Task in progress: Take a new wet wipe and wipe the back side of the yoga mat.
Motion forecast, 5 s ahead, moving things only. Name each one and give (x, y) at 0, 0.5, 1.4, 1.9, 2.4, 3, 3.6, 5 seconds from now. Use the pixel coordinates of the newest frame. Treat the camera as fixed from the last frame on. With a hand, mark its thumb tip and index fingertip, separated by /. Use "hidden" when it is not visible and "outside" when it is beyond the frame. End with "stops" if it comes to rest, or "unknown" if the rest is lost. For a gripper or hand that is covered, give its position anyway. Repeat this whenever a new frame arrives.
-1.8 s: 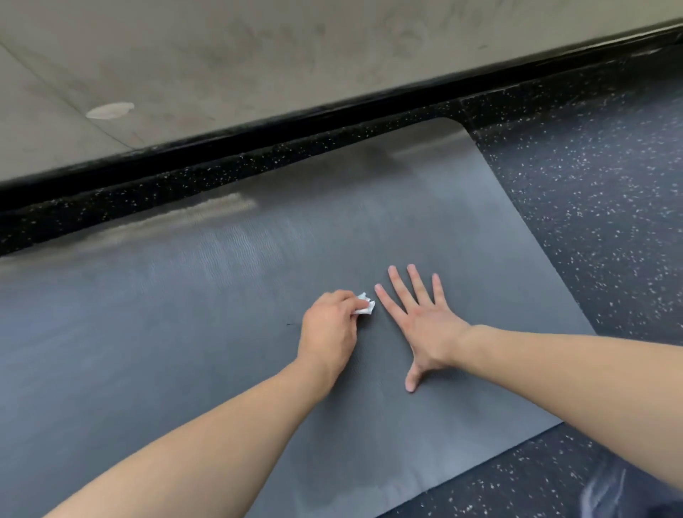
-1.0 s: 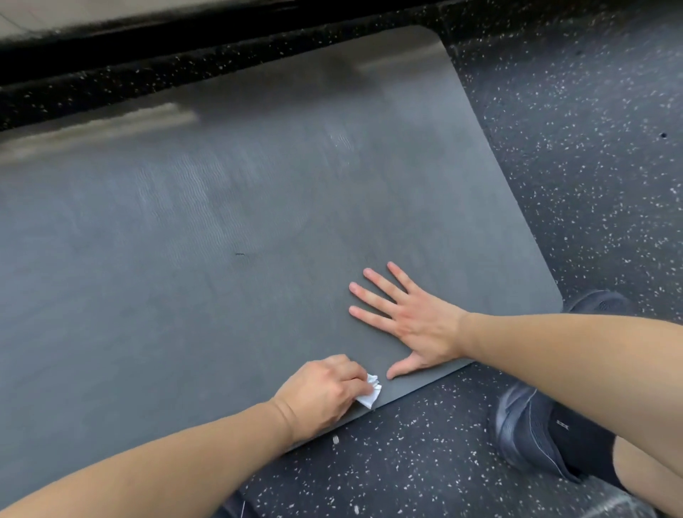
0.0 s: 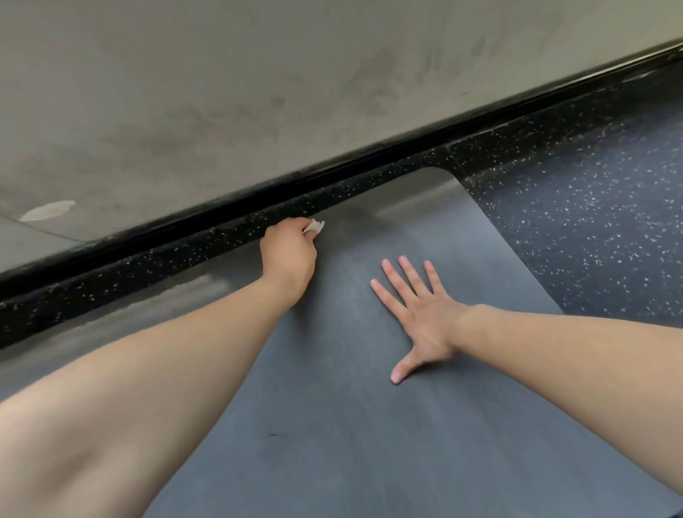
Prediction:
white wet wipe: (314, 228) (362, 294) (450, 472) outside (325, 217) (400, 313) outside (432, 316)
left hand: (310, 228)/(313, 242) (361, 299)/(364, 299) (441, 485)/(454, 477) outside (324, 212)/(325, 217) (402, 316)/(400, 314) outside (429, 317)/(433, 315)
right hand: (391, 379)/(377, 277) (422, 409)/(393, 294) outside/(455, 410) (488, 499)/(446, 424) (455, 375)/(407, 270) (471, 408)/(426, 304) outside/(492, 424) (481, 357)/(440, 289)

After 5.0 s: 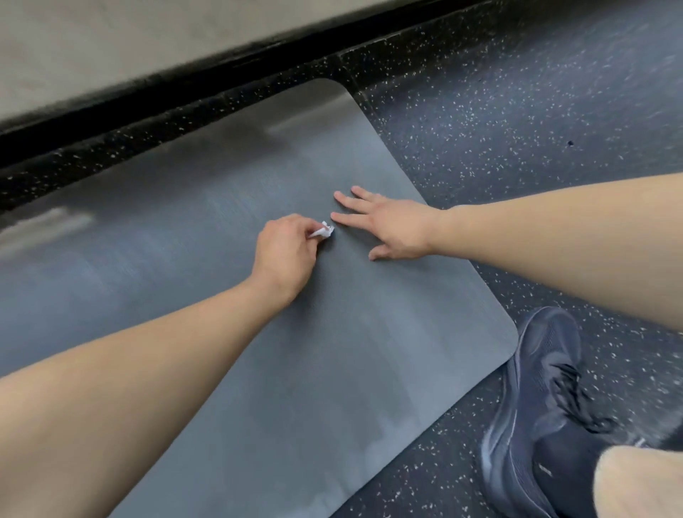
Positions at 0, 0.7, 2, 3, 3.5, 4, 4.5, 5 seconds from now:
white wet wipe: (323, 231) (428, 405) (336, 214) (441, 377) (343, 243) (267, 106) (320, 141) (347, 192)
left hand: (320, 231)/(325, 230) (415, 415)/(427, 414) (328, 216)/(336, 212) (422, 381)/(435, 383) (341, 245)/(346, 249) (273, 103)/(273, 104) (312, 144)/(318, 144) (345, 191)/(344, 194)
right hand: (368, 263)/(330, 204) (445, 414)/(385, 330) (397, 249)/(348, 167) (456, 341)/(395, 252) (448, 299)/(390, 256) (364, 207)/(323, 122) (361, 209)/(321, 122) (436, 288)/(388, 196)

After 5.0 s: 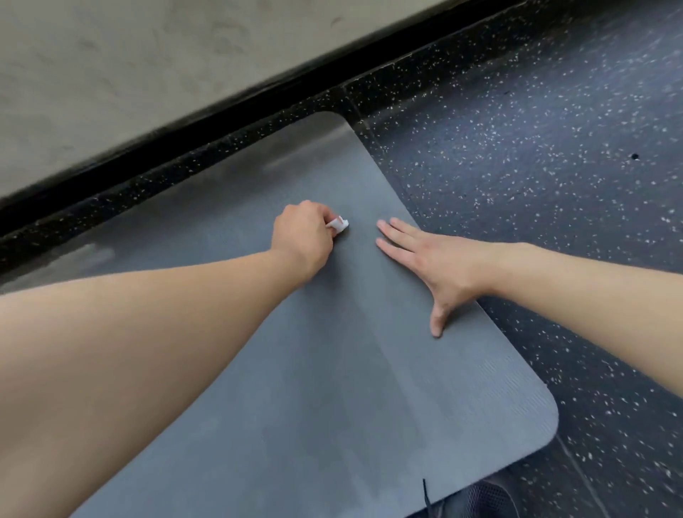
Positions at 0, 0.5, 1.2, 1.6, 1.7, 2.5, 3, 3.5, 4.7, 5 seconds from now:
white wet wipe: (337, 225) (397, 330) (436, 392) (457, 427) (458, 427) (329, 197) (325, 116) (348, 174) (378, 211) (402, 265)
left hand: (334, 225)/(335, 228) (385, 333)/(396, 335) (419, 401)/(432, 403) (439, 439)/(449, 442) (444, 436)/(446, 446) (333, 196)/(334, 198) (316, 120)/(329, 115) (343, 168)/(338, 180) (361, 224)/(373, 225) (399, 263)/(394, 275)
right hand: (424, 337)/(377, 231) (427, 343)/(381, 232) (465, 429)/(423, 306) (480, 393)/(477, 314) (498, 374)/(501, 325) (353, 153)/(360, 158) (346, 156)/(354, 157) (345, 145)/(353, 138) (408, 267)/(384, 181) (407, 271)/(386, 184)

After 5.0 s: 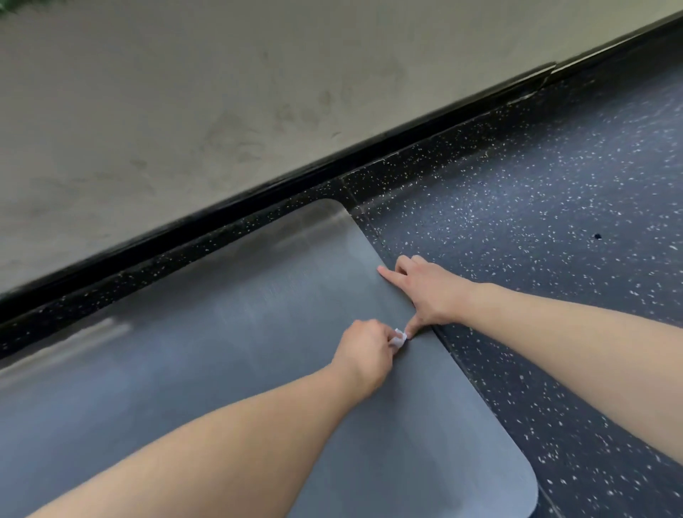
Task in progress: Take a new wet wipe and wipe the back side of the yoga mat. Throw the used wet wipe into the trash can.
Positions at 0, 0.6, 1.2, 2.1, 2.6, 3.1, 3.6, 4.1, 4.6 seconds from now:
white wet wipe: (397, 339) (419, 373) (456, 461) (326, 193) (411, 313) (496, 451) (423, 428) outside hidden
left hand: (394, 336)/(389, 347) (410, 403)/(417, 394) (440, 466)/(452, 463) (327, 194)/(325, 201) (401, 315)/(400, 324) (470, 501)/(486, 490) (406, 432)/(429, 429) outside unknown
right hand: (402, 344)/(380, 263) (418, 376)/(392, 285) outside/(469, 394) (431, 369)/(401, 276) (436, 372)/(404, 282) (493, 460)/(444, 368) (456, 432)/(400, 372) outside unknown

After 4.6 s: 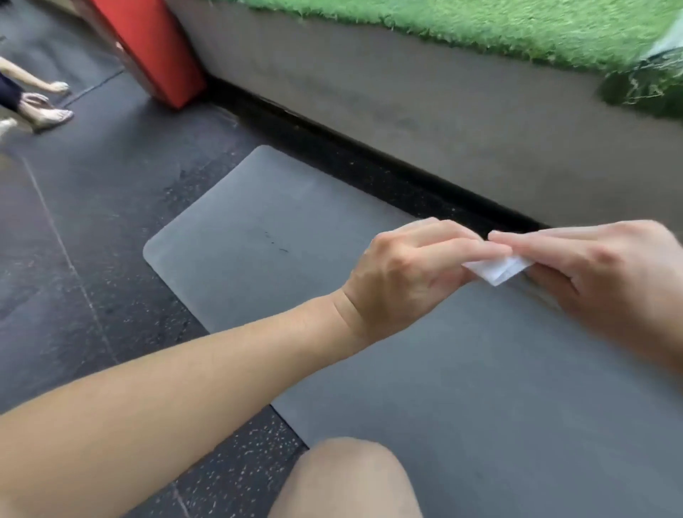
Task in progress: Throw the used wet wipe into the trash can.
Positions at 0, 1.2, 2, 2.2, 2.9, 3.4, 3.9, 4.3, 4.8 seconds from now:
white wet wipe: (497, 266) (151, 458) (165, 458) (144, 411) outside hidden hidden outside outside
left hand: (471, 252)/(489, 242) (123, 468)/(133, 458) (164, 464)/(153, 451) (142, 413)/(119, 393) outside unknown
right hand: (523, 254)/(495, 242) (186, 442)/(139, 447) (159, 451)/(166, 443) (144, 399)/(148, 398) outside unknown

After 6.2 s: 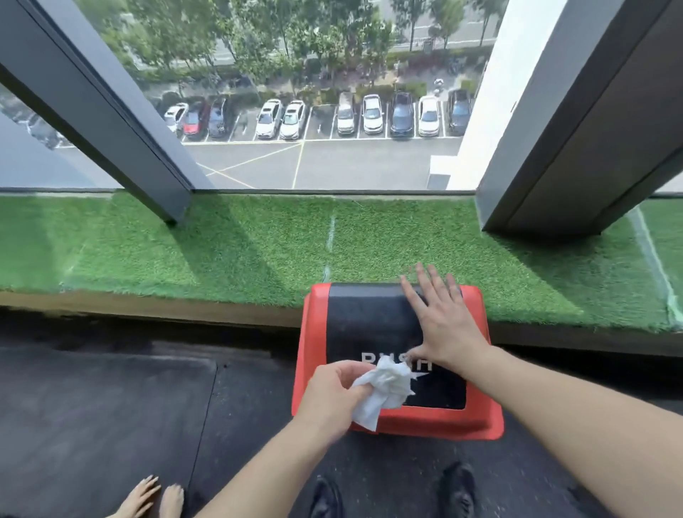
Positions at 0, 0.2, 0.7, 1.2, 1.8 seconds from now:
white wet wipe: (384, 389) (380, 387) (382, 389) (373, 378) (382, 391)
black PUSH swing lid of the red trash can: (395, 344) (395, 344) (395, 344) (395, 338) (395, 326)
left hand: (376, 381)/(381, 373) (374, 379)/(376, 373) (375, 382)/(381, 376) (363, 375)/(372, 367) (376, 371)/(375, 340)
right hand: (404, 366)/(407, 278) (403, 367)/(401, 276) (403, 369)/(388, 280) (408, 361)/(390, 278) (427, 353)/(396, 287)

